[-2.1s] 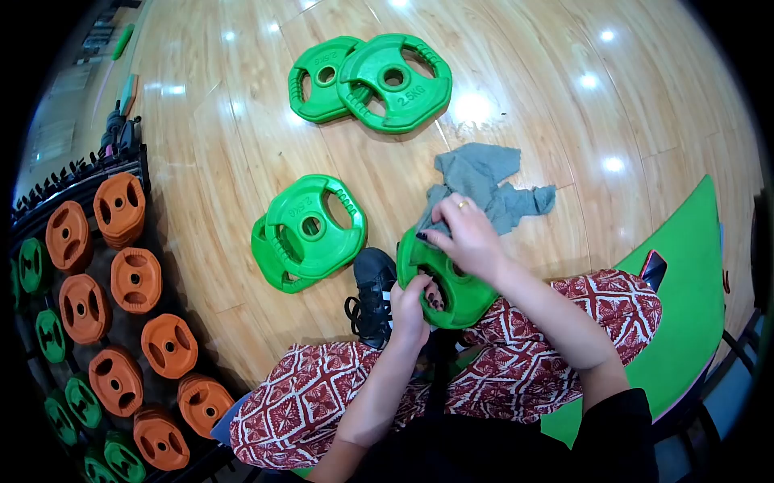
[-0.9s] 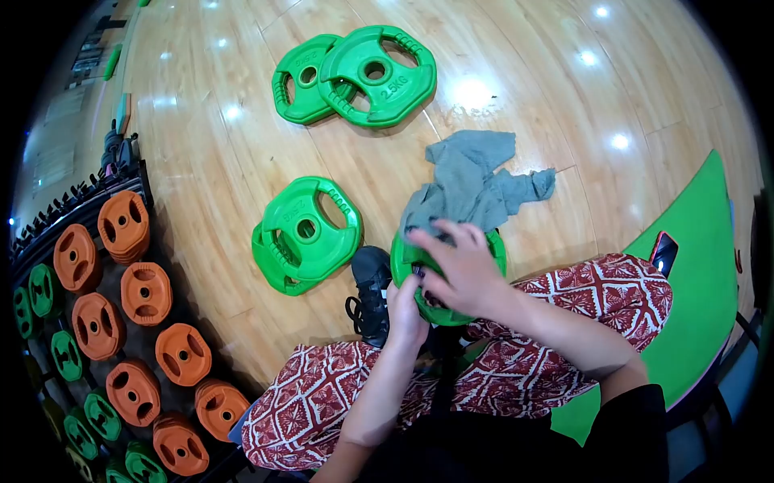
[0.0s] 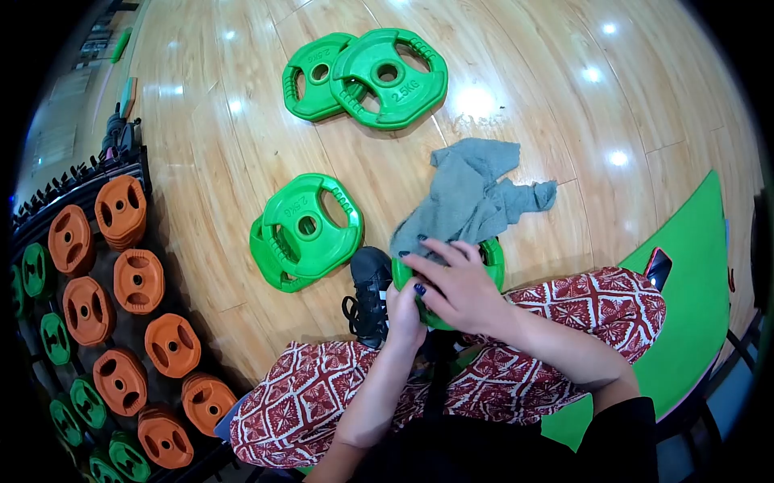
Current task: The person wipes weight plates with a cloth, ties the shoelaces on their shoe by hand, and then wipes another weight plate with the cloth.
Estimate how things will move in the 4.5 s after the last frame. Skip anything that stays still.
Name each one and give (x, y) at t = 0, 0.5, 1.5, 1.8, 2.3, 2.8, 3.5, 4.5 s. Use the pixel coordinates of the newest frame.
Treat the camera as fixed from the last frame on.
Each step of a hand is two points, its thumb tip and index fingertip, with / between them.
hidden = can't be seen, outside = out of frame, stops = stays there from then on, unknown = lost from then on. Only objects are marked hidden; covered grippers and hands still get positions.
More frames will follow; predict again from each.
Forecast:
left hand: (415, 275)/(420, 261) (417, 277)/(421, 261) (421, 277)/(424, 278) unknown
right hand: (425, 288)/(414, 257) (435, 269)/(425, 238) (399, 247)/(406, 225) (417, 252)/(404, 228) (412, 248)/(410, 226) (421, 247)/(411, 227) (424, 241)/(407, 226) (428, 229)/(409, 227)

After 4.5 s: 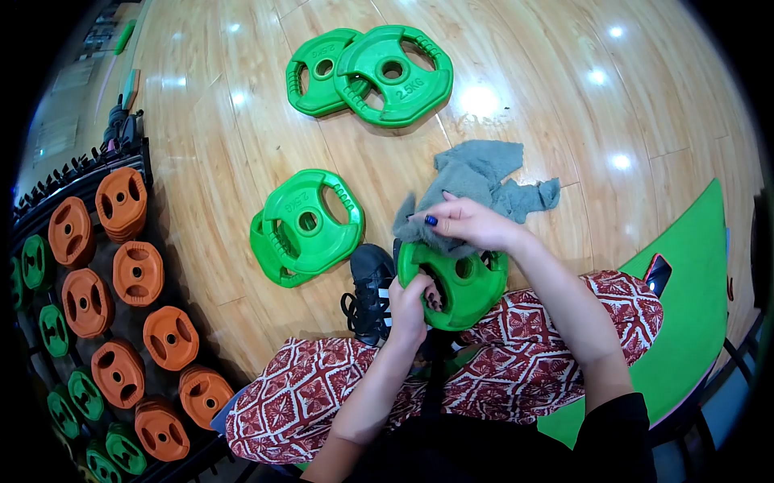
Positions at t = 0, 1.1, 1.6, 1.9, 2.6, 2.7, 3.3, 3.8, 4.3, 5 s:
green weight plate: (453, 275) (452, 277) (453, 278) (450, 281) (446, 284) (443, 283) (445, 285) stops
grey cloth: (479, 188) (490, 189) (489, 188) (478, 190) (449, 202) (441, 203) (468, 197) (472, 199) (456, 201) (452, 199)
right hand: (430, 228)/(411, 225) (417, 252)/(417, 225) (422, 262)/(412, 234) (413, 261)/(414, 225) (421, 263)/(409, 224) (418, 265)/(406, 225) (420, 229)/(417, 215) (406, 256)/(415, 225) (432, 261)/(415, 226) (418, 238)/(421, 222)

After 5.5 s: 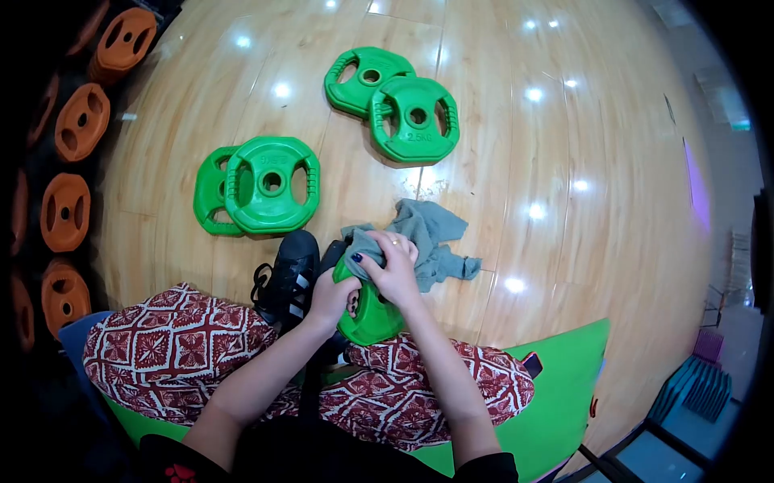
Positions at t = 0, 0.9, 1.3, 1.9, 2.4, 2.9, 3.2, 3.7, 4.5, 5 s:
grey cloth: (426, 240) (427, 242) (418, 243) (420, 247) (426, 253) (429, 255) (430, 257) (429, 254) stops
right hand: (358, 259)/(369, 237) (360, 266)/(365, 239) (359, 264)/(368, 238) (363, 258)/(370, 238) (363, 256)/(371, 235) (371, 246)/(374, 235) (366, 258)/(372, 242) (368, 250)/(376, 233) (373, 248)/(378, 237) (376, 241)/(379, 231)

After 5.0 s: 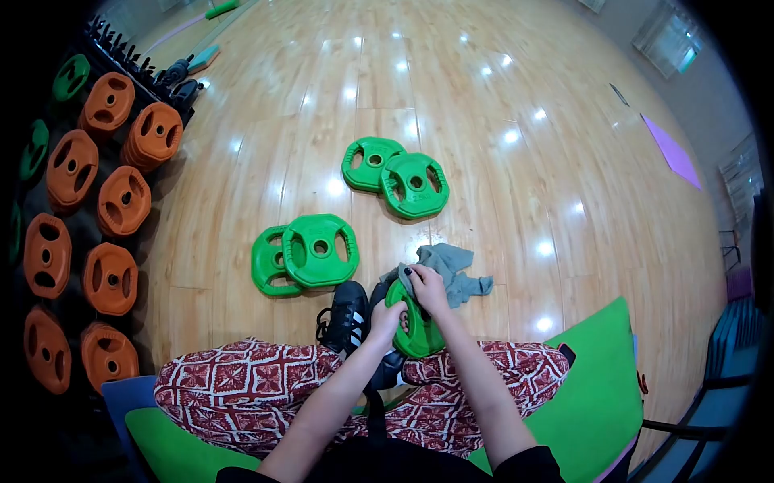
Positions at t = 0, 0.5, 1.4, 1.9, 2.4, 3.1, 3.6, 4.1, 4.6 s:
green weight plate: (415, 319) (413, 319) (414, 324) (417, 314) (418, 315) (411, 316) (414, 315) (408, 281) (405, 270)
grey cloth: (449, 273) (448, 274) (455, 280) (466, 282) (466, 282) (459, 285) (464, 285) (471, 281) (468, 277)
left hand: (405, 305)/(406, 307) (405, 305)/(406, 307) (404, 303)/(407, 302) (405, 305)/(406, 307) (404, 304)/(406, 306) (405, 305)/(407, 306) (407, 304)/(408, 305) (385, 276)/(384, 276) (377, 260)/(387, 262)
right hand: (408, 274)/(409, 269) (413, 275)/(414, 268) (407, 298)/(407, 277) (435, 290)/(439, 282) (439, 293)/(443, 282) (417, 308)/(423, 287) (427, 303)/(429, 283) (453, 279)/(459, 261) (416, 299)/(413, 282)

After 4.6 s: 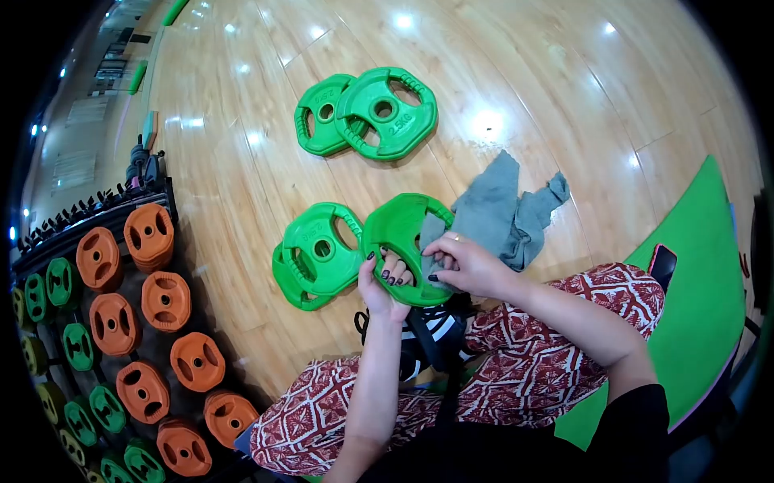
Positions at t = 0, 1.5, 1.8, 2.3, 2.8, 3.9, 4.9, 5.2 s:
left hand: (368, 255)/(382, 252) (371, 259)/(381, 265) stops
right hand: (439, 280)/(427, 259) (431, 285)/(447, 281) (441, 264)/(457, 266) (428, 283)/(442, 285) (432, 282)/(445, 283) (433, 282)/(443, 283) (427, 289)/(444, 288) (432, 273)/(446, 273)

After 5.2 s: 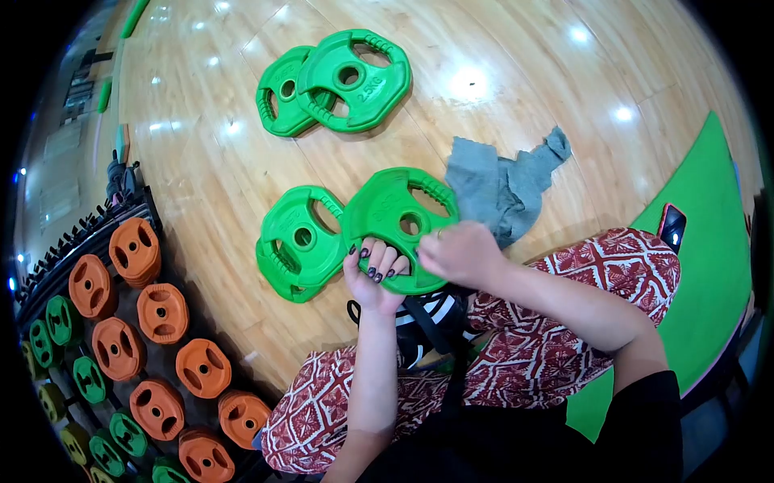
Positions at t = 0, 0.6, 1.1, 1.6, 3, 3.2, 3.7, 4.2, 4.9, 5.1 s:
right hand: (422, 255)/(438, 254) (409, 283)/(421, 282) (422, 266)/(437, 266) (416, 273)/(430, 270) (419, 267)/(434, 266) (421, 262)/(435, 261) (429, 235)/(443, 239) (429, 250)/(441, 253) (463, 202)/(465, 208) (441, 243)/(435, 224)

